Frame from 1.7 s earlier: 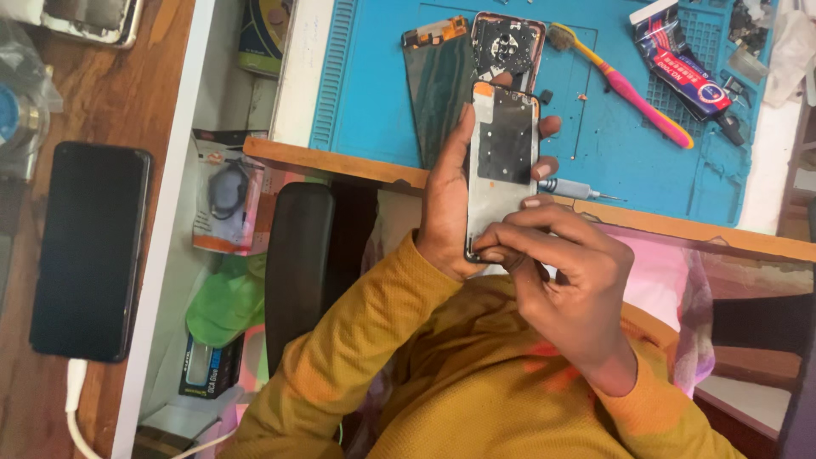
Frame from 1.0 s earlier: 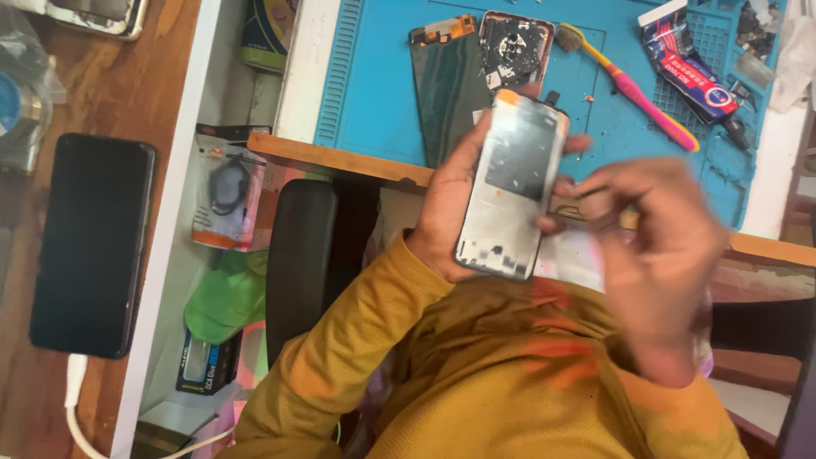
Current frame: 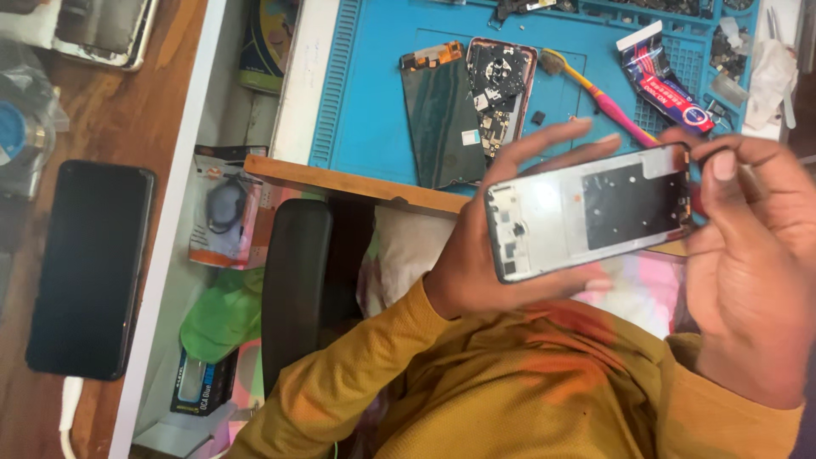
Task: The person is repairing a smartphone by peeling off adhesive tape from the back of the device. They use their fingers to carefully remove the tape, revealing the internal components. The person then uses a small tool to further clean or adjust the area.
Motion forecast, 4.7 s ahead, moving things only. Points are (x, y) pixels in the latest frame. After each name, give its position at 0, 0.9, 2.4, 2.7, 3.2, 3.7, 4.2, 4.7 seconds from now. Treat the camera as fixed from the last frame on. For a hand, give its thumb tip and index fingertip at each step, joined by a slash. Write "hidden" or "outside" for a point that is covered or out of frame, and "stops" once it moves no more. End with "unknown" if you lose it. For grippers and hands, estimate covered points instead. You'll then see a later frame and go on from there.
silver phone midframe with black patch: (589, 213) (539, 215) (528, 222) (526, 221) (525, 221) (531, 219) (528, 220) (526, 231)
small black scraper piece: (695, 168) (527, 157) (514, 175) (510, 184) (509, 177) (518, 166) (513, 173) (509, 195)
left hand: (602, 291)/(562, 135) (577, 247)/(544, 164) (568, 251)/(543, 170) (562, 252)/(540, 173) (565, 251)/(539, 167) (567, 252)/(540, 162) (565, 254)/(539, 157) (576, 256)/(544, 168)
right hand: (722, 160)/(716, 154) (536, 166)/(545, 144) (520, 183)/(521, 156) (519, 190)/(520, 163) (518, 185)/(520, 161) (530, 175)/(535, 148) (523, 182)/(527, 156) (522, 202)/(522, 175)

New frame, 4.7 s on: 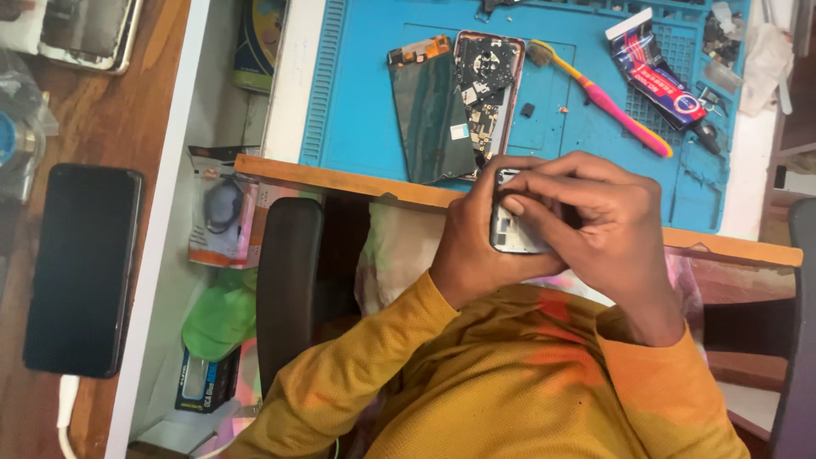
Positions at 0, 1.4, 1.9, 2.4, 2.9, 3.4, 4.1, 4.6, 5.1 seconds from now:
silver phone midframe with black patch: (520, 229) (512, 232) (515, 219) (520, 228) (522, 229) (525, 227) (517, 215) (518, 201) (521, 195)
small black scraper piece: (502, 194) (491, 199) (491, 215) (503, 180) (508, 176) (501, 177) (496, 217) stops
left hand: (570, 255)/(537, 165) (562, 257)/(523, 180) (563, 256)/(523, 178) (563, 259)/(526, 184) (566, 259)/(529, 183) (572, 258)/(528, 186) (568, 259)/(531, 171) stops
right hand: (515, 201)/(515, 173) (507, 206)/(503, 181) (507, 218)/(498, 198) (515, 197)/(513, 168) (521, 191)/(519, 162) (513, 185)/(521, 160) (511, 228)/(505, 206) (511, 236)/(504, 214) (509, 230)/(507, 206)

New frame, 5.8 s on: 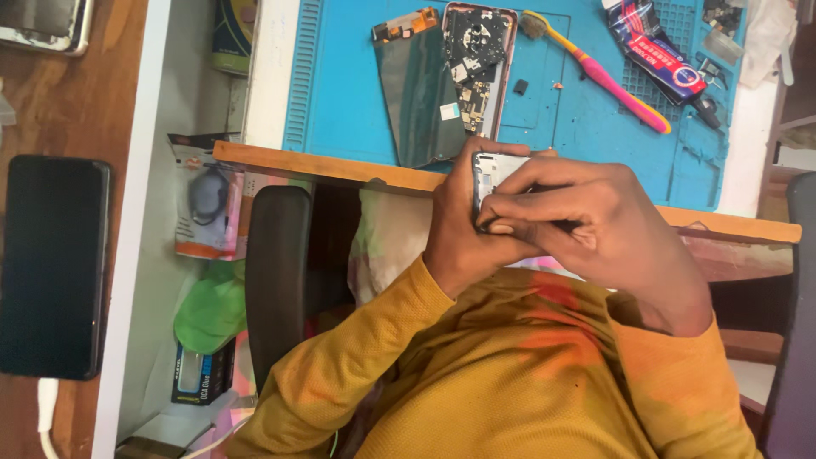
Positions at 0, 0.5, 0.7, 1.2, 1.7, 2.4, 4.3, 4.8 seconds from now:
silver phone midframe with black patch: (507, 179) (504, 181) (505, 180) (506, 182) (511, 188) (536, 190) (529, 225) (520, 217)
small black scraper piece: (482, 226) hidden hidden hidden hidden hidden hidden (707, 87)
left hand: (558, 241)/(517, 159) (550, 238)/(513, 160) (546, 239)/(517, 155) (549, 237)/(516, 158) (560, 245)/(518, 163) (552, 222)/(516, 160) (477, 144)/(570, 133) (468, 141)/(552, 117)
right hand: (524, 229)/(494, 208) (521, 216)/(490, 200) (520, 214)/(491, 205) (526, 215)/(493, 208) (535, 210)/(504, 200) (501, 248)/(508, 224) unknown

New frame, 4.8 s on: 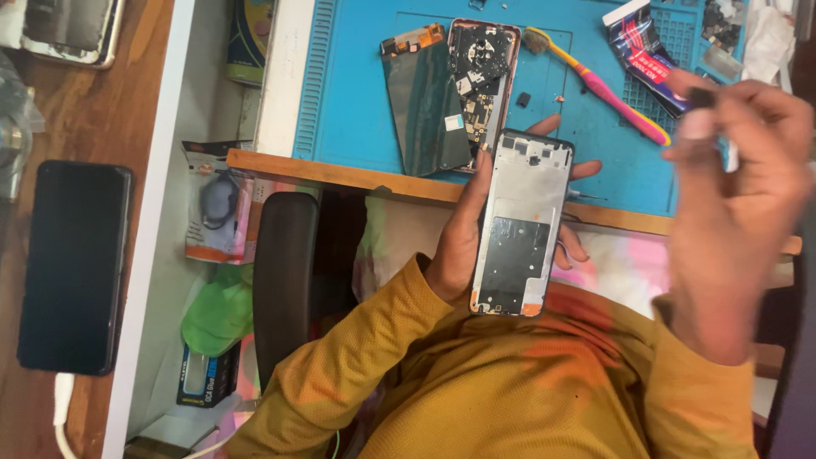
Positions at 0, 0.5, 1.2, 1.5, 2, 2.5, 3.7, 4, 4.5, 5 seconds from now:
silver phone midframe with black patch: (522, 223) (520, 224) (517, 225) (519, 226) (518, 227) (512, 226) (512, 233) (513, 236) (512, 237) (505, 236)
small black scraper piece: (700, 98) (528, 140) (517, 140) (521, 137) (521, 140) (515, 141) (511, 151) (508, 157) (511, 156) (494, 179)
left hand: (470, 150)/(552, 126) (483, 154)/(549, 139) (473, 152)/(537, 113) (484, 152)/(550, 129) (486, 152)/(550, 129) (486, 152)/(548, 145) (486, 147)/(552, 128) (484, 147)/(551, 122) (480, 153)/(566, 180) (477, 146)/(547, 131)
right hand: (689, 115)/(685, 103) (541, 152)/(549, 122) (531, 149)/(538, 128) (531, 149)/(540, 127) (531, 149)/(540, 128) (524, 147)/(530, 132) (516, 155)/(519, 136) (516, 163)/(516, 144) (513, 162)/(516, 144) (504, 182)/(508, 161)

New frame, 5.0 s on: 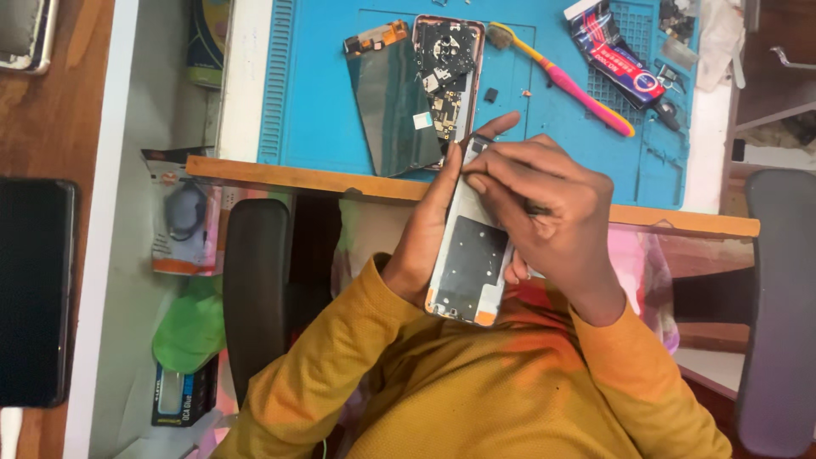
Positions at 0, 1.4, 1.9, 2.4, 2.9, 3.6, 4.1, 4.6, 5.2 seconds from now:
small black scraper piece: (468, 175) (489, 135) (478, 163) (475, 168) (477, 170) (471, 174) (476, 168) (468, 171) (457, 204)
left hand: (450, 141)/(520, 124) (453, 146)/(537, 187) (458, 144)/(536, 163) (457, 142)/(532, 185) (461, 148)/(534, 205) (455, 140)/(517, 142) (459, 139)/(522, 142) (454, 149)/(510, 155) (459, 143)/(508, 149)
right hand: (478, 177)/(481, 156) (496, 144)/(504, 121) (490, 166)/(493, 144) (482, 176)/(482, 153) (487, 180)/(486, 155) (478, 184)/(479, 159) (483, 179)/(487, 153) (476, 179)/(478, 154) (469, 204)/(468, 183)

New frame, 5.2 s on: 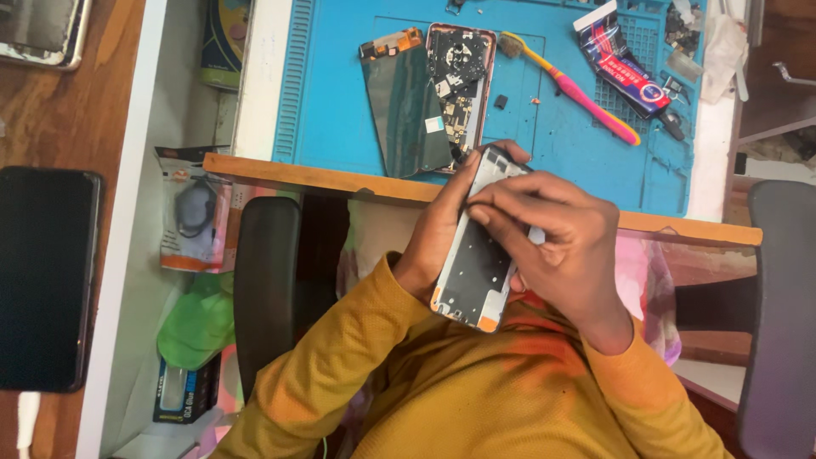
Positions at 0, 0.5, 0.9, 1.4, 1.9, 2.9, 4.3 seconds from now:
small black scraper piece: (471, 208) (474, 211) (473, 215) (506, 193) (505, 176) (503, 153) (495, 176)
left hand: (472, 149)/(520, 156) (472, 151)/(522, 158) (471, 151)/(516, 156) (472, 152)/(533, 157) (471, 150)/(551, 172) (468, 153)/(550, 206) (469, 154)/(531, 158)
right hand: (482, 208)/(482, 187) (487, 217)/(487, 197) (482, 222)/(486, 203) (516, 203)/(509, 183) (517, 185)/(518, 154) (511, 162)/(516, 141) (499, 191)/(503, 165)

